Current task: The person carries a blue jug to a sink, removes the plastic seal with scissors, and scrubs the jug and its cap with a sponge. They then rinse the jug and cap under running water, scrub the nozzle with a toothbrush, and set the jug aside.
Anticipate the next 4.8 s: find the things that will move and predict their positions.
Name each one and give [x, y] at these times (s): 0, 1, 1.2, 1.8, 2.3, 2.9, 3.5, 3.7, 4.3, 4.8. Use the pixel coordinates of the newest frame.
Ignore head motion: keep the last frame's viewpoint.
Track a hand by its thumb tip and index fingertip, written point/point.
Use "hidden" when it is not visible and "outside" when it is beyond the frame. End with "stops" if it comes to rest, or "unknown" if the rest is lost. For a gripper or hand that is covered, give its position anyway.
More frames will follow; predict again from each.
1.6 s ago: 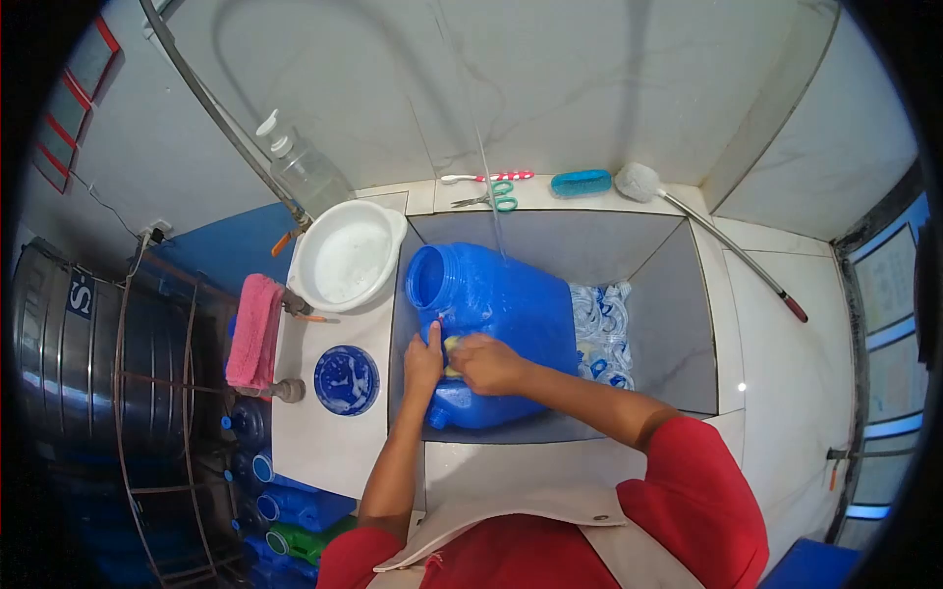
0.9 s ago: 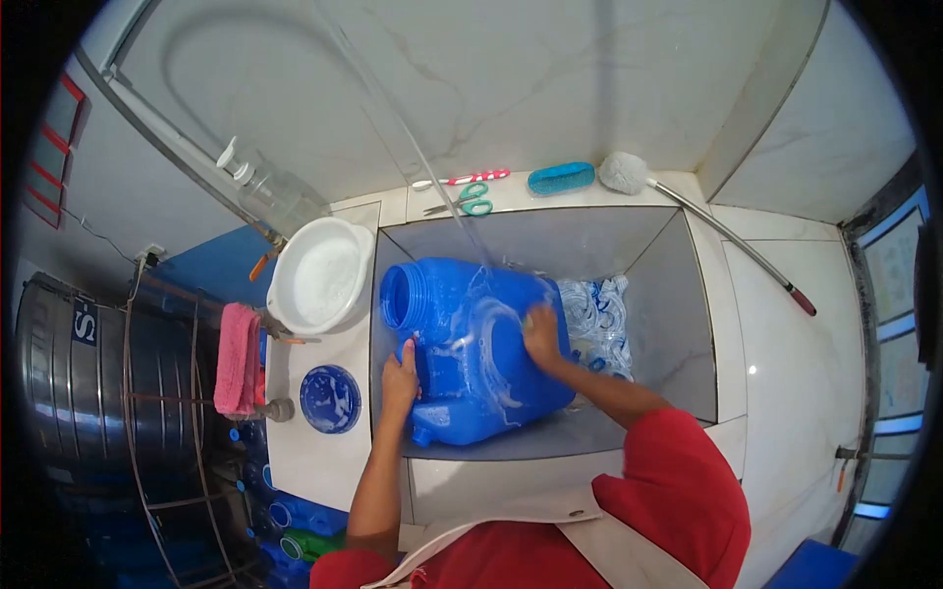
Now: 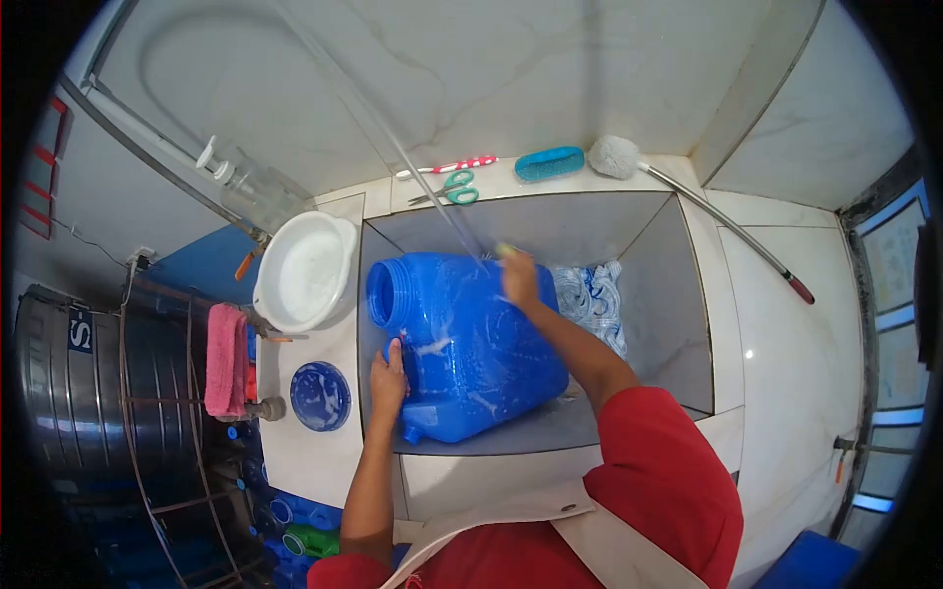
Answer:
large blue water jug: [469, 348] [549, 351] [533, 325] [525, 361] [502, 374] [474, 353] [471, 353] [470, 351] [511, 348] [506, 332]
yellow sponge: [505, 252] [565, 280] [556, 279] [526, 278] [505, 294] [472, 274] [527, 262] [558, 337] [544, 258] [488, 248]
left hand: [398, 339]/[399, 356] [564, 347]/[557, 334] [528, 287]/[502, 255] [528, 333]/[508, 305] [502, 382]/[488, 349] [398, 318]/[404, 326] [390, 315]/[396, 327] [391, 313]/[391, 320] [474, 336]/[448, 313] [465, 321]/[453, 314]
right hand: [503, 260]/[503, 251] [578, 296]/[565, 269] [583, 310]/[570, 310] [533, 283]/[537, 281] [514, 294]/[502, 296] [475, 287]/[480, 266] [518, 271]/[525, 269] [542, 346]/[558, 340] [546, 284]/[545, 268] [501, 260]/[508, 228]

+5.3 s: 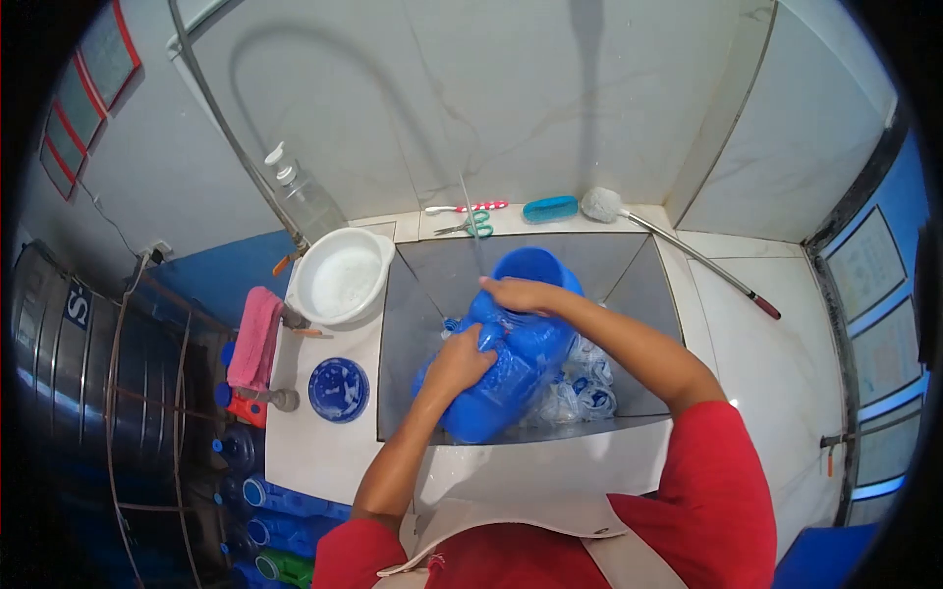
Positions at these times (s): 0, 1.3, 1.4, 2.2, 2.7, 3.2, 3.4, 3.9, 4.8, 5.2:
large blue water jug: [505, 350] [515, 388] [524, 386] [511, 374] [551, 347] [537, 352] [522, 367] [507, 387] stops
yellow sponge: hidden hidden hidden [577, 411] [601, 275] [555, 337] [616, 334] [499, 370] [349, 336] [364, 339]
green-handled scissors: [470, 225] [470, 225] [470, 225] [470, 225] [470, 225] [470, 225] [470, 225] [470, 225] [477, 239] [601, 306]
left hand: [490, 350]/[487, 331] [504, 506]/[505, 499] [517, 502]/[515, 497] [524, 421]/[520, 412] [485, 355]/[475, 351] [472, 375]/[471, 366] [433, 389]/[438, 370] [483, 373]/[480, 357] [346, 339]/[326, 350] [439, 340]/[419, 331]
right hand: [479, 278]/[488, 298] [505, 378]/[502, 383] [513, 380]/[511, 382] [565, 424]/[564, 423] [622, 278]/[620, 273] [565, 340]/[565, 330] [626, 336]/[626, 331] [509, 376]/[506, 365] [492, 240]/[494, 236] [626, 312]/[622, 307]

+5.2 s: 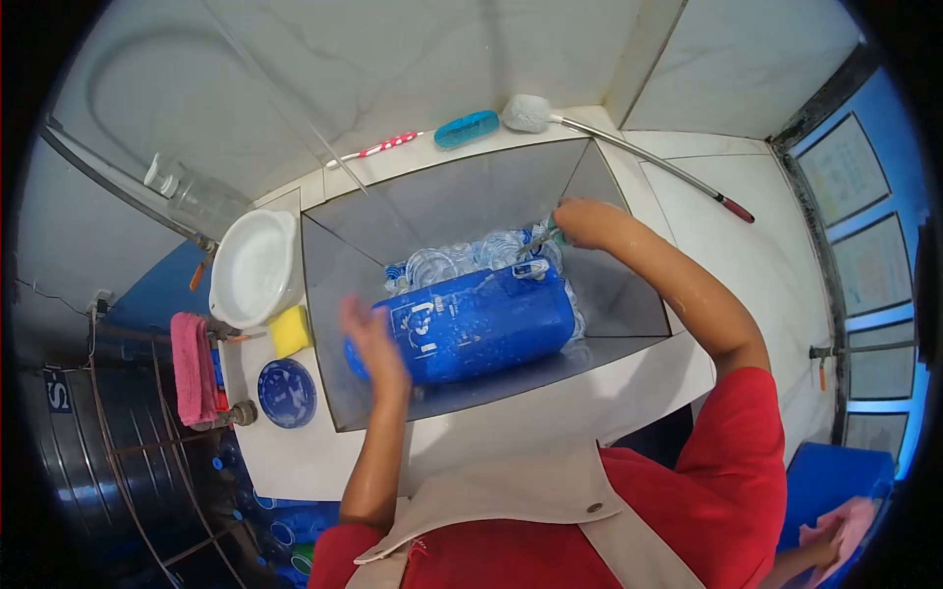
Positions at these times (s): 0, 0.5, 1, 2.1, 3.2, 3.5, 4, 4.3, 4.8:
large blue water jug: [464, 324] [462, 327] [459, 326] [467, 319] [378, 325] [303, 377] [268, 456] [273, 448] [283, 382]
green-handled scissors: [542, 234] [526, 263] hidden [464, 306] [385, 164] [396, 170] stops
pink and white toothbrush: [376, 149] [376, 149] [376, 149] [376, 149] [376, 149] [370, 153] [352, 155] [358, 154] [382, 152]
left hand: [360, 317]/[339, 310] [520, 266]/[518, 266] [520, 262]/[516, 257] [364, 295]/[369, 291] [305, 422]/[288, 397] [241, 502]/[231, 497] [245, 555]/[243, 560] [238, 560]/[236, 567] [222, 543]/[218, 551]
right hand: [573, 237]/[568, 231] [536, 253]/[532, 245] [518, 259]/[521, 249] [470, 324]/[477, 297] [411, 166]/[407, 160] [389, 149]/[389, 145] [362, 152]/[360, 148] [269, 239]/[265, 235] [416, 172]/[401, 165]

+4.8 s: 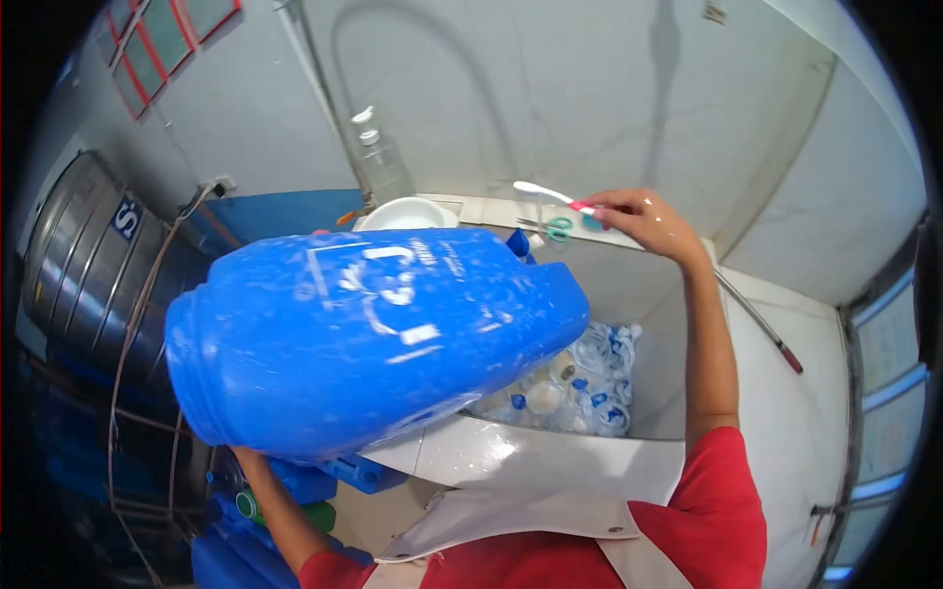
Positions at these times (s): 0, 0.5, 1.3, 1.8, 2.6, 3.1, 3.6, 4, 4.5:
large blue water jug: [368, 339] [464, 334] [450, 329] [439, 329] [424, 328] [416, 330] [408, 331] stops
pink and white toothbrush: [567, 202] [606, 290] [618, 282] [614, 295] [601, 281] [621, 296] [612, 276] [629, 262] [606, 276]
left hand: [251, 402]/[239, 406] [336, 333]/[309, 340] [314, 326]/[301, 333] unknown
right hand: [598, 219]/[586, 213] [632, 306]/[623, 296] [629, 304]/[625, 294] [639, 303]/[625, 290] [628, 289]/[621, 284] [647, 302]/[639, 296] [637, 286]/[627, 276] [648, 278]/[638, 271] [633, 290]/[624, 280]

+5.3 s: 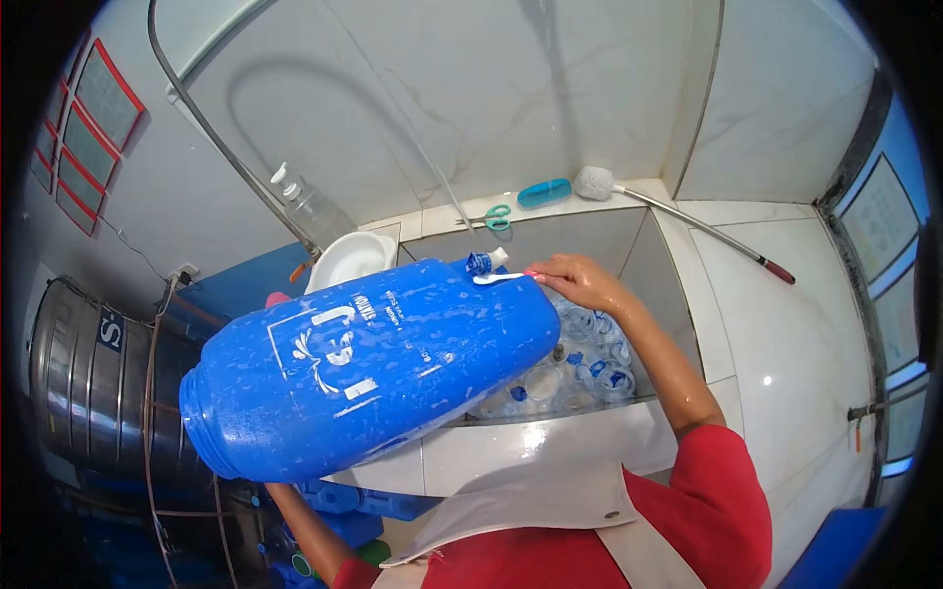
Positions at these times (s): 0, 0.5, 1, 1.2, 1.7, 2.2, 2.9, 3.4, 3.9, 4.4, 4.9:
large blue water jug: [368, 368] [365, 372] [381, 347] [448, 324] [506, 318] [487, 316] [496, 304] [514, 294] [494, 315] [480, 330] [496, 303]
pink and white toothbrush: [523, 275] [544, 259] [535, 210] [492, 198] [465, 204] stops
left hand: [265, 417]/[262, 412] [264, 423]/[261, 418] [282, 405]/[276, 396] [363, 368]/[356, 353] [479, 309]/[468, 302] [464, 300]/[456, 298] [494, 271]/[474, 252] [516, 259]/[509, 237] [477, 282]/[471, 285] [444, 318]/[443, 332] [485, 274]/[463, 257]
right hand: [542, 281]/[533, 272] [555, 257]/[557, 261] [557, 220]/[547, 216] [514, 203]/[503, 199] [463, 219]/[460, 227] [459, 221]/[459, 229] [443, 201]/[439, 212] [450, 216]/[449, 228] [456, 219]/[454, 229] [474, 233]/[480, 236] [451, 215]/[449, 227]

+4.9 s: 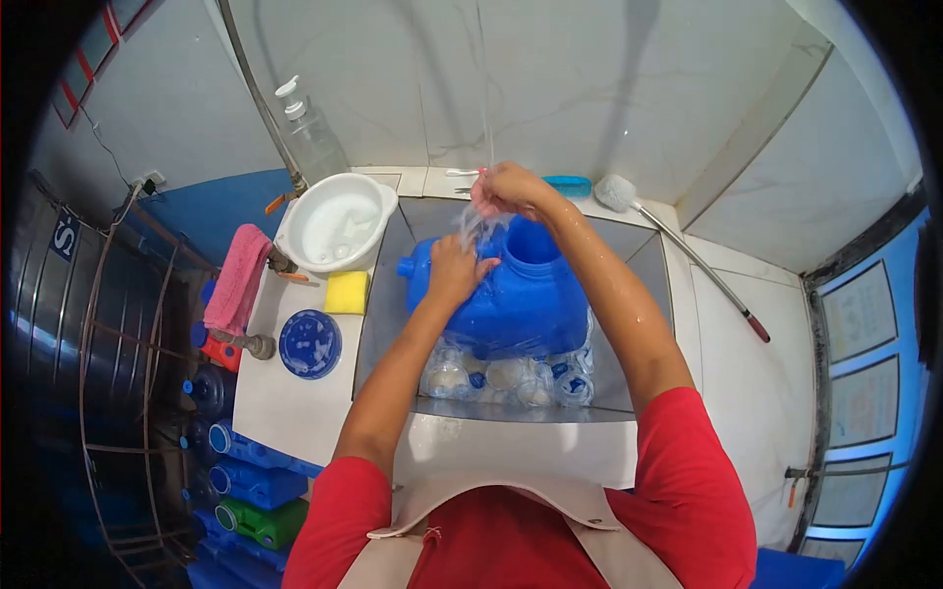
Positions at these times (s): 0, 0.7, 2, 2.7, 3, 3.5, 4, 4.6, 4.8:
large blue water jug: [501, 292] [524, 294] [497, 294] [509, 320] [448, 262] [348, 254] [360, 258] [371, 300] [338, 235]
left hand: [497, 257]/[477, 233] [524, 264]/[526, 236] [484, 243]/[467, 257] [420, 306]/[434, 312] [401, 327]/[413, 338] [226, 404]/[263, 381] [255, 401]/[283, 381] [247, 422]/[273, 400] [223, 393]/[246, 368]
right hand: [481, 184]/[475, 197] [476, 195]/[469, 206] [480, 176]/[475, 186] [501, 287]/[495, 255] [428, 174]/[423, 115] [431, 72]/[464, 66] [424, 70]/[461, 62] [425, 107]/[461, 95] [410, 48]/[447, 43]

